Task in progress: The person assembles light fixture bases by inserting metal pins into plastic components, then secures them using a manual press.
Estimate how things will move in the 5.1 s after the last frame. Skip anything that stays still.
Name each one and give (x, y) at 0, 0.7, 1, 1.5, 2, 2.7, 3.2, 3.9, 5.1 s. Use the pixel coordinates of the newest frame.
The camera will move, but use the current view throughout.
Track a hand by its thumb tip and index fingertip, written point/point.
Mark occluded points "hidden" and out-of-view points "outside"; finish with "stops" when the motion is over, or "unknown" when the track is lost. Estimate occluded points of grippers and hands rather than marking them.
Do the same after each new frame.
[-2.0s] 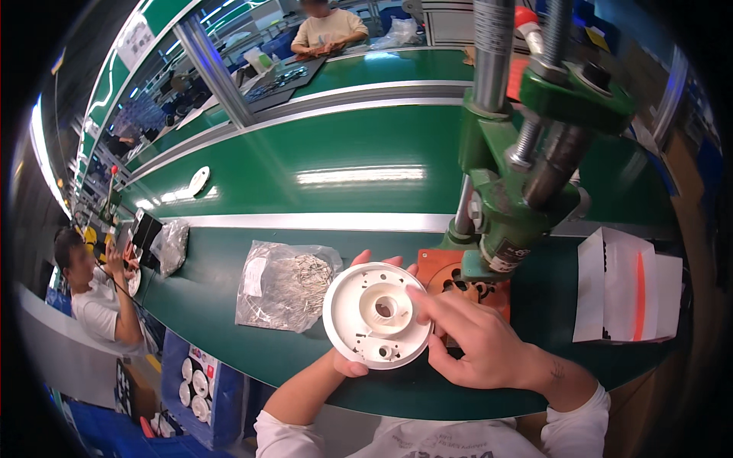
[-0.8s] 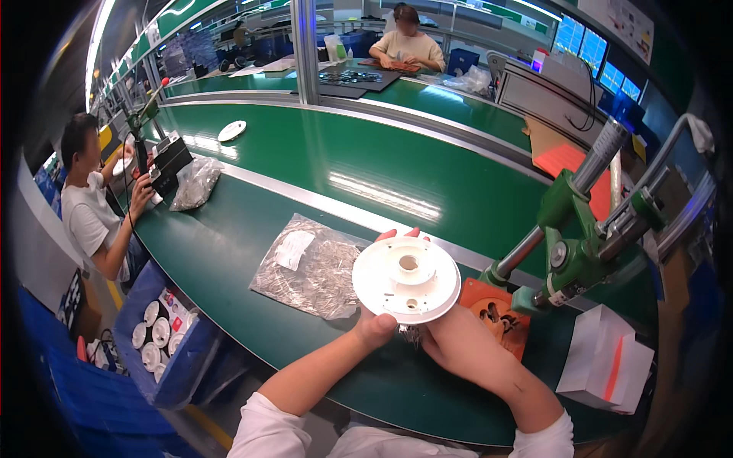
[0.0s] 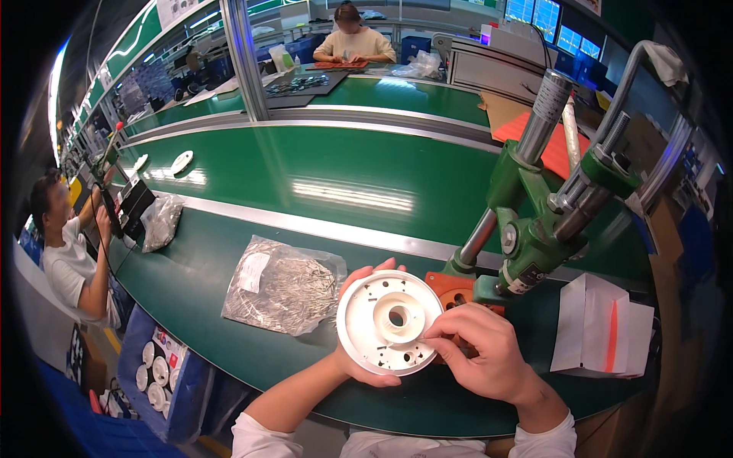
white round plastic base: (390, 320) (390, 321) (391, 322) (392, 321) (392, 332) (448, 323) (454, 324) stops
small metal pin: (418, 339) (426, 327) (425, 328) (427, 328) hidden hidden hidden hidden hidden
right hand: (431, 342)/(432, 332) (431, 330)/(434, 322) (430, 334)/(432, 323) (432, 334)/(433, 322) (437, 358)/(448, 313) (480, 326)/(484, 304) (475, 340)/(489, 305) (468, 361)/(490, 305) (474, 356)/(485, 309)

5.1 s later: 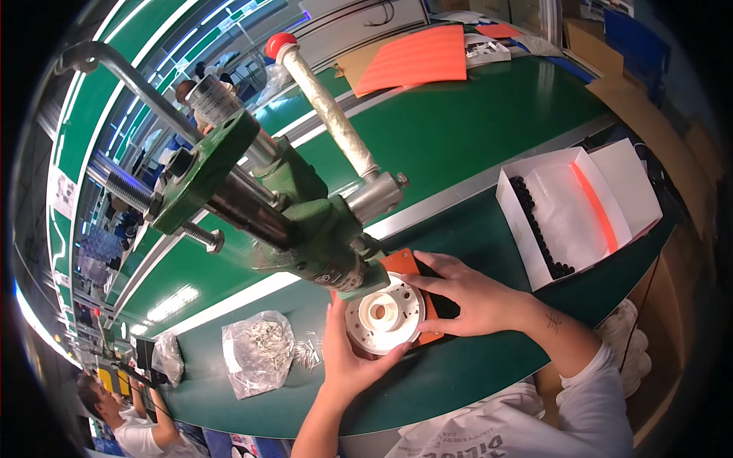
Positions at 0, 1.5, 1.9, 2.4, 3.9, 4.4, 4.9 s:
press lever with red knob: (325, 108) (325, 108) (325, 108) (325, 108) (325, 108) (332, 66) (469, 258)
small black plastic insert: hidden (528, 190) (508, 254) (412, 290) (406, 294) stops
right hand: (424, 330)/(409, 279) (535, 212)/(527, 191) (519, 253)/(506, 238) (427, 291)/(421, 281) (451, 245)/(451, 239) (326, 78)/(325, 69) (490, 285)/(477, 276)

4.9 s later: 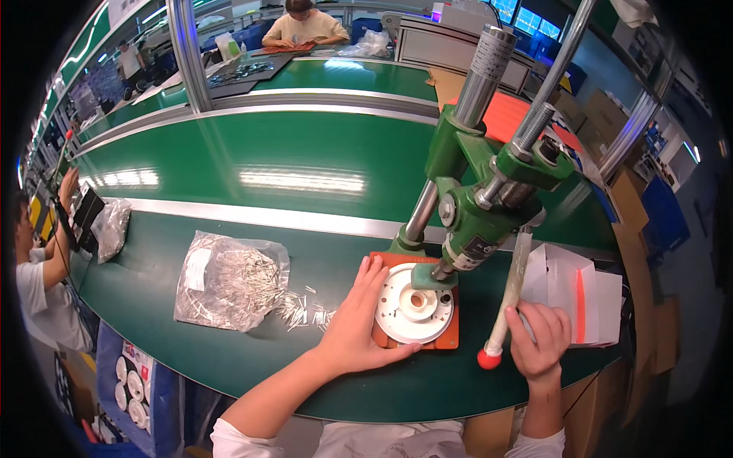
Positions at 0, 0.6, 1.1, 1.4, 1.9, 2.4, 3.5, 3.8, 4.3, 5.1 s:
white round plastic base: (415, 303) (400, 301) (372, 284) (375, 286) (384, 289) (403, 279) hidden hidden (261, 168) (261, 168)
press lever with red knob: (512, 292) (496, 294) (556, 113) (520, 91) stops
left hand: (414, 346)/(387, 266) (405, 344)/(382, 267) (406, 340)/(383, 262) (406, 339)/(383, 263) (408, 336)/(390, 263) (418, 331)/(400, 253) (280, 173)/(273, 152) (277, 167)/(274, 147) (281, 241)/(275, 211) (400, 413)/(379, 311)
right hand: (515, 319)/(519, 307) (467, 356)/(494, 328) (569, 85)/(559, 89) (526, 243)/(526, 239) (437, 300)/(440, 290) (444, 314)/(455, 286) (521, 400)/(517, 402) (516, 381)/(515, 384) (521, 389)/(521, 394) (456, 398)/(462, 383)

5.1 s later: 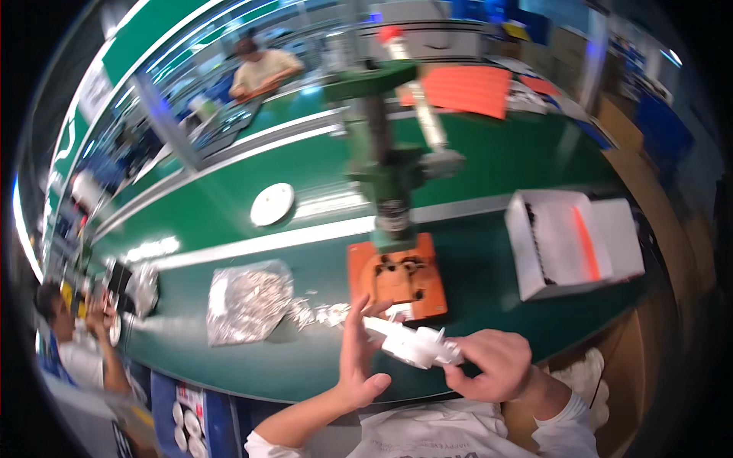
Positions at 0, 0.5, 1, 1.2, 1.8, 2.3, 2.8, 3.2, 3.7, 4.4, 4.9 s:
white round plastic base: (412, 343) (331, 312) (249, 285) (244, 283) (252, 283) (267, 271) (322, 275) (304, 297) (291, 299) (267, 286) (283, 292)
left hand: (386, 385)/(360, 296) (294, 340)/(336, 255) (202, 305)/(248, 240) (202, 312)/(241, 246) (222, 313)/(258, 254) (242, 274)/(265, 256) (324, 285)/(307, 263) (244, 301)/(297, 257) (235, 297)/(308, 257) (218, 298)/(264, 249) (228, 295)/(292, 251)
right hand: (447, 365)/(445, 348) (389, 355)/(393, 332) (338, 306)/(336, 299) (329, 294)/(327, 292) (336, 292)/(337, 292) (337, 310)/(333, 306) (354, 300)/(352, 294) (343, 294)/(342, 288) (346, 310)/(347, 300) (338, 314)/(336, 310) (347, 310)/(336, 303)

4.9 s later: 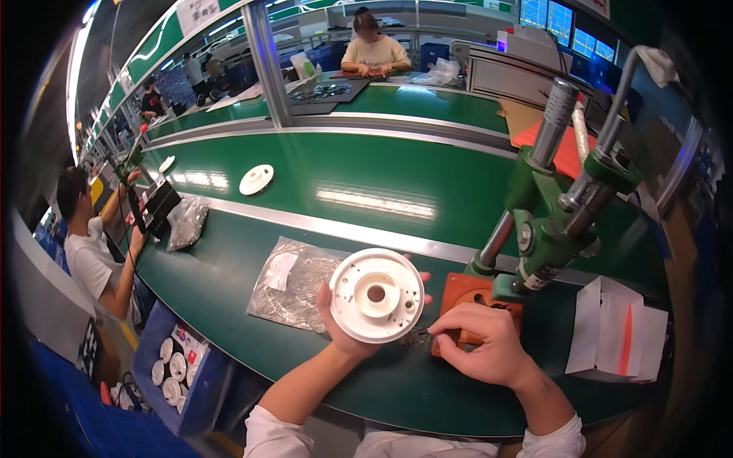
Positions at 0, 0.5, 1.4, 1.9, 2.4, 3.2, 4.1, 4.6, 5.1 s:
white round plastic base: (376, 295) (396, 322) (410, 330) (414, 334) (411, 332) (357, 285) (356, 284) (391, 311) (394, 316)
left hand: (312, 278)/(398, 256) (332, 302)/(425, 288) (372, 326)/(430, 295) (384, 338)/(431, 312) (375, 319)/(423, 312) (302, 269)/(375, 245) (299, 267)/(376, 243) (333, 282)/(417, 271) (337, 285)/(414, 273)
right hand: (440, 338)/(433, 328) (450, 344)/(442, 333) (448, 340)/(444, 324) (449, 340)/(439, 325) (442, 334)/(440, 320) (424, 321)/(421, 319) (413, 329)/(411, 324) (448, 326)/(443, 314) (442, 326)/(443, 316)

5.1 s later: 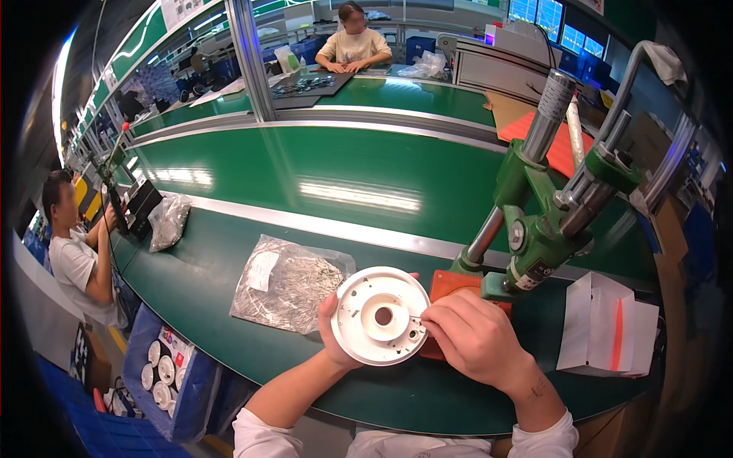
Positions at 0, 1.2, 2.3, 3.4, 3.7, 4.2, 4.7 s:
white round plastic base: (381, 316) (384, 319) (389, 323) (440, 344) (462, 324) stops
left hand: (321, 285)/(401, 271) (326, 280)/(411, 279) (336, 284)/(413, 283) (410, 335)/(423, 291) (439, 336)/(433, 281) (441, 354)/(440, 280) (451, 358)/(446, 287)
right hand: (431, 326)/(432, 316) (431, 334)/(431, 321) (433, 338)/(431, 325) (471, 350)/(473, 324) (492, 322)/(495, 302) (487, 334)/(498, 299) (590, 189)/(578, 175)

